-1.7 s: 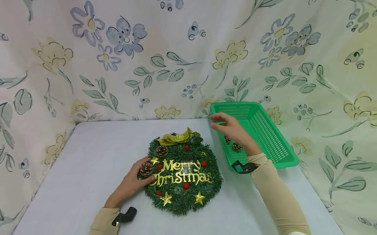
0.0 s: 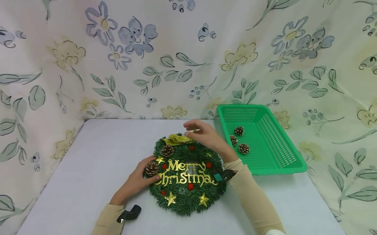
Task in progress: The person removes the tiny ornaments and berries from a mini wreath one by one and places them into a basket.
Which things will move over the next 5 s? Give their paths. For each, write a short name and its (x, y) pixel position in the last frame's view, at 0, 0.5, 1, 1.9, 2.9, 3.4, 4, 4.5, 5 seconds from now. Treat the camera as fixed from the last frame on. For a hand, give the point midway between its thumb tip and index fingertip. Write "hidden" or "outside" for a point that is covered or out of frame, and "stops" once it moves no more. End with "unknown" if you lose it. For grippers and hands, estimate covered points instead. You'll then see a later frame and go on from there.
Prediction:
right hand: (184, 130) (176, 134) (166, 141) (158, 150) (152, 162) (150, 165) (149, 167) stops

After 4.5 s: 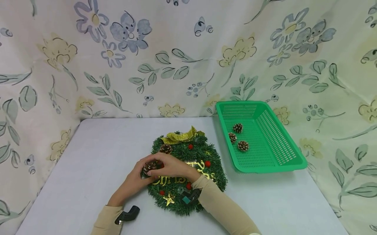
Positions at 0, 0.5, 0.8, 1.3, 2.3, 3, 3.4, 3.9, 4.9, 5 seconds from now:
brown pine cone: (150, 168) (150, 168) (150, 168) (150, 168) (150, 167) (155, 165) (159, 162) (165, 159) (173, 153) (173, 153)
right hand: (145, 168) (145, 168) (145, 169) (146, 168) (147, 167) (152, 165) (156, 164) (161, 161) (170, 153) (171, 153)

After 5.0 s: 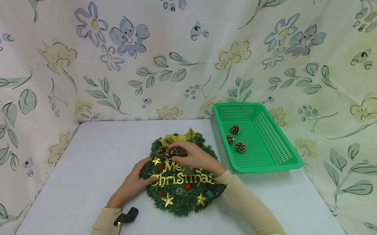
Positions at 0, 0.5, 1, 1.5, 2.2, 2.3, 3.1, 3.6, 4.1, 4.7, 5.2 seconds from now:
brown pine cone: (171, 154) (176, 152) (180, 150) (185, 148) (190, 145) (191, 144) (198, 142) (201, 141) (206, 139) (212, 136) (217, 134)
right hand: (170, 154) (175, 152) (179, 150) (183, 147) (189, 144) (189, 144) (196, 142) (201, 141) (205, 139) (212, 135) (217, 133)

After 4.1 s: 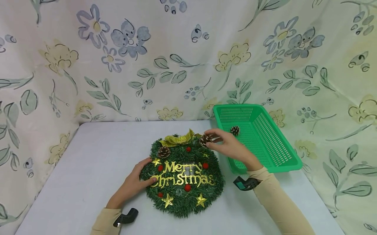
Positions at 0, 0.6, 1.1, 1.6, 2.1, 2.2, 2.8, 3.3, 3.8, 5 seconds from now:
brown pine cone: (206, 140) (212, 137) (217, 135) (224, 132) (229, 131) (230, 130) (234, 127) (238, 125) hidden (241, 130)
right hand: (205, 140) (212, 136) (217, 134) (223, 131) (229, 128) (230, 128) (235, 126) (238, 123) unknown

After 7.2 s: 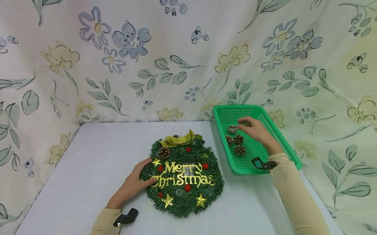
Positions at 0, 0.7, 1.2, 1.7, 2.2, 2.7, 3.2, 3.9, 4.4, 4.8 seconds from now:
right hand: (237, 123) (226, 119) (217, 117) (208, 117) (200, 117) (194, 119) (188, 119) (181, 121) (176, 123) (173, 125)

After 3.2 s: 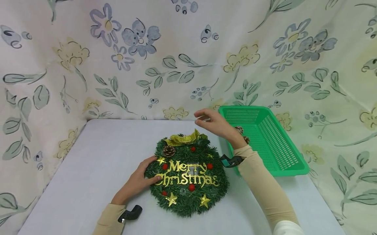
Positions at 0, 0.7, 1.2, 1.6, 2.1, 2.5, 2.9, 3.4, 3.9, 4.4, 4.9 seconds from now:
right hand: (194, 119) (187, 121) (183, 122) (179, 124) (175, 126) (173, 128) (170, 127) (168, 129) (165, 130) (164, 132) (163, 136)

